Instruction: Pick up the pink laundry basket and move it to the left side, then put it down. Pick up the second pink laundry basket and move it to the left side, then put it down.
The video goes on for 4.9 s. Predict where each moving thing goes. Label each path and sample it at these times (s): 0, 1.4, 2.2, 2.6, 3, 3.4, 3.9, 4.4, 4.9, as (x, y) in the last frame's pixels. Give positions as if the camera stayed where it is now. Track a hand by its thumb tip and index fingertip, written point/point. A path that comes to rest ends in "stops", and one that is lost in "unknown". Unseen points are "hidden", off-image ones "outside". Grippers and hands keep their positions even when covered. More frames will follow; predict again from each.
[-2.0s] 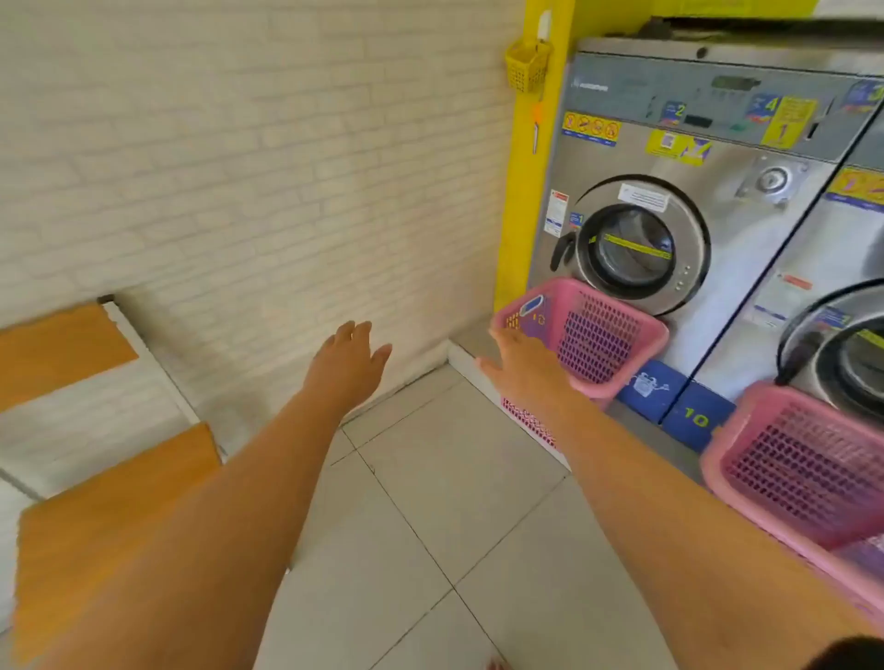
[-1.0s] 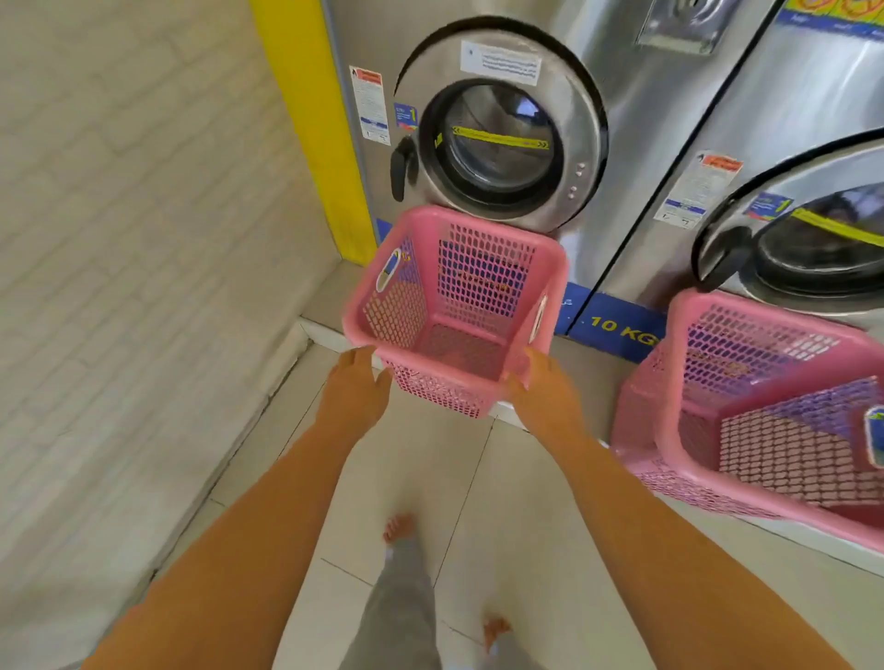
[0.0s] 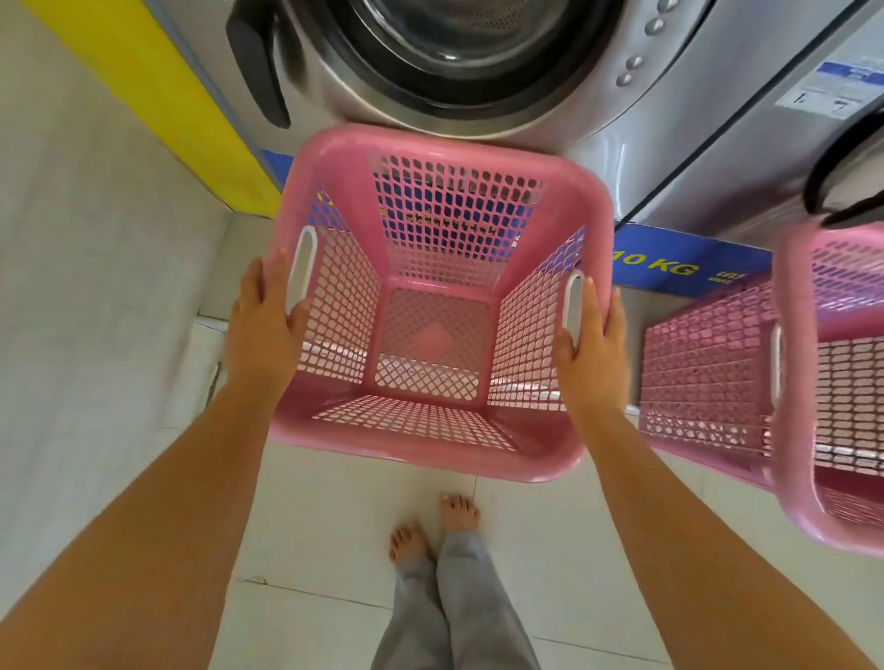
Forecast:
pink laundry basket: (437, 304) (164, 661) outside outside outside outside outside stops
left hand: (303, 303)/(278, 252) outside outside outside outside outside outside outside outside
right hand: (564, 331)/(588, 278) (276, 533)/(205, 483) outside outside/(60, 669) outside/(51, 669) outside/(65, 659) outside outside outside

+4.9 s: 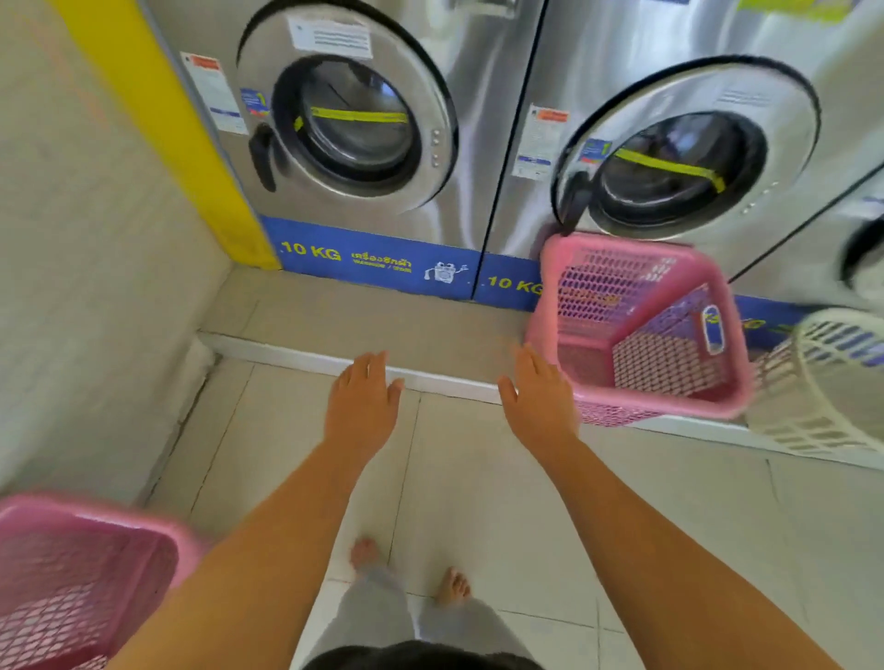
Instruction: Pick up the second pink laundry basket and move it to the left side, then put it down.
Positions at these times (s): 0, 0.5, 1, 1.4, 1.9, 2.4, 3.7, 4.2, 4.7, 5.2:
pink laundry basket: (638, 332) (638, 332) (638, 332) (605, 341) (606, 341) (605, 359) (147, 507) outside outside outside
left hand: (395, 381)/(380, 358) (568, 322)/(557, 301) (588, 317)/(567, 299) (576, 320)/(551, 299) (572, 317)/(555, 290) (558, 333)/(540, 303) outside outside outside outside
right hand: (505, 375)/(516, 350) (670, 364)/(692, 350) (734, 339)/(747, 325) (726, 338)/(743, 316) (726, 344)/(736, 310) (733, 352)/(739, 313) (283, 362)/(221, 308) outside outside outside

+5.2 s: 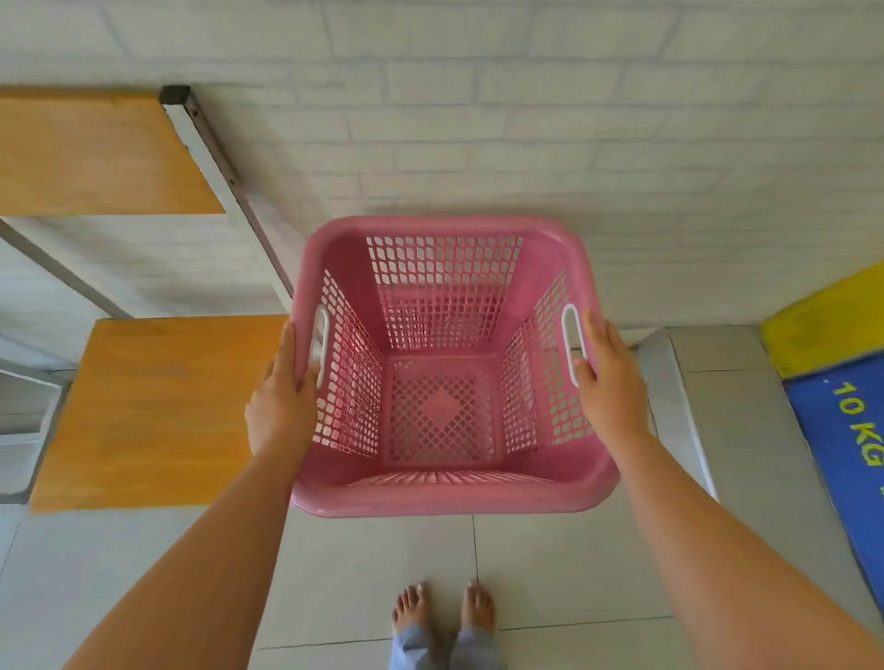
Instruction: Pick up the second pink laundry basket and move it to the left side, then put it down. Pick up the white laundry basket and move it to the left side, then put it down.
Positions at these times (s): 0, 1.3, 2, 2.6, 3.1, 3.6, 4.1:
pink laundry basket: (447, 366) (425, 359) stops
left hand: (314, 362)/(289, 320) (441, 438)/(424, 401) outside unknown
right hand: (584, 358)/(589, 306) (581, 464)/(601, 426) outside unknown

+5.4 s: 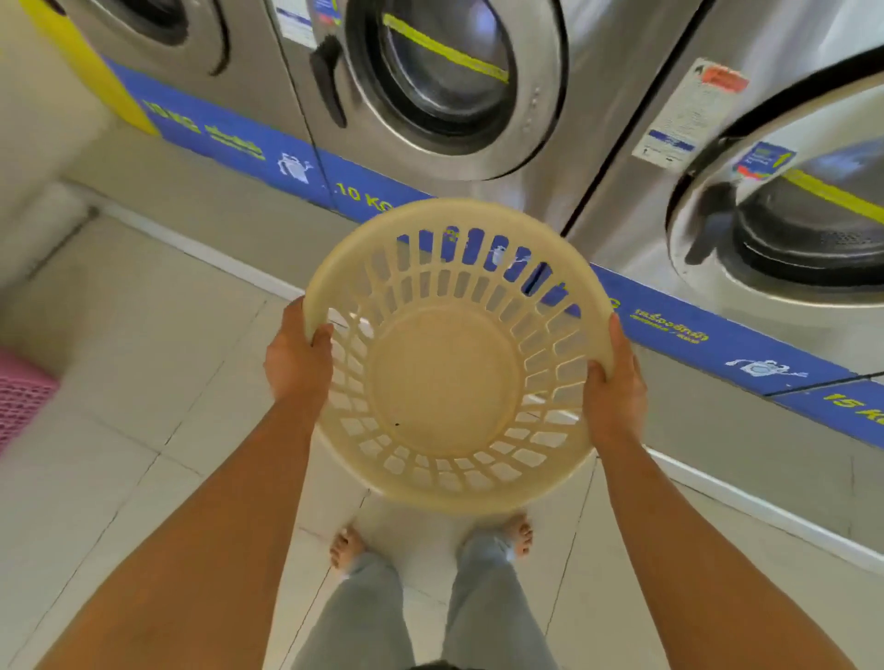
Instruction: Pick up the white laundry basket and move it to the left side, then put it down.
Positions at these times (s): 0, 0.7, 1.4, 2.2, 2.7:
round white laundry basket: (456, 356) (140, 337) (16, 244) (53, 262) (59, 274)
left hand: (320, 321)/(306, 300) outside outside outside outside
right hand: (600, 366)/(620, 320) (194, 254)/(181, 203) outside (44, 173)/(24, 154) (53, 194)/(34, 176)

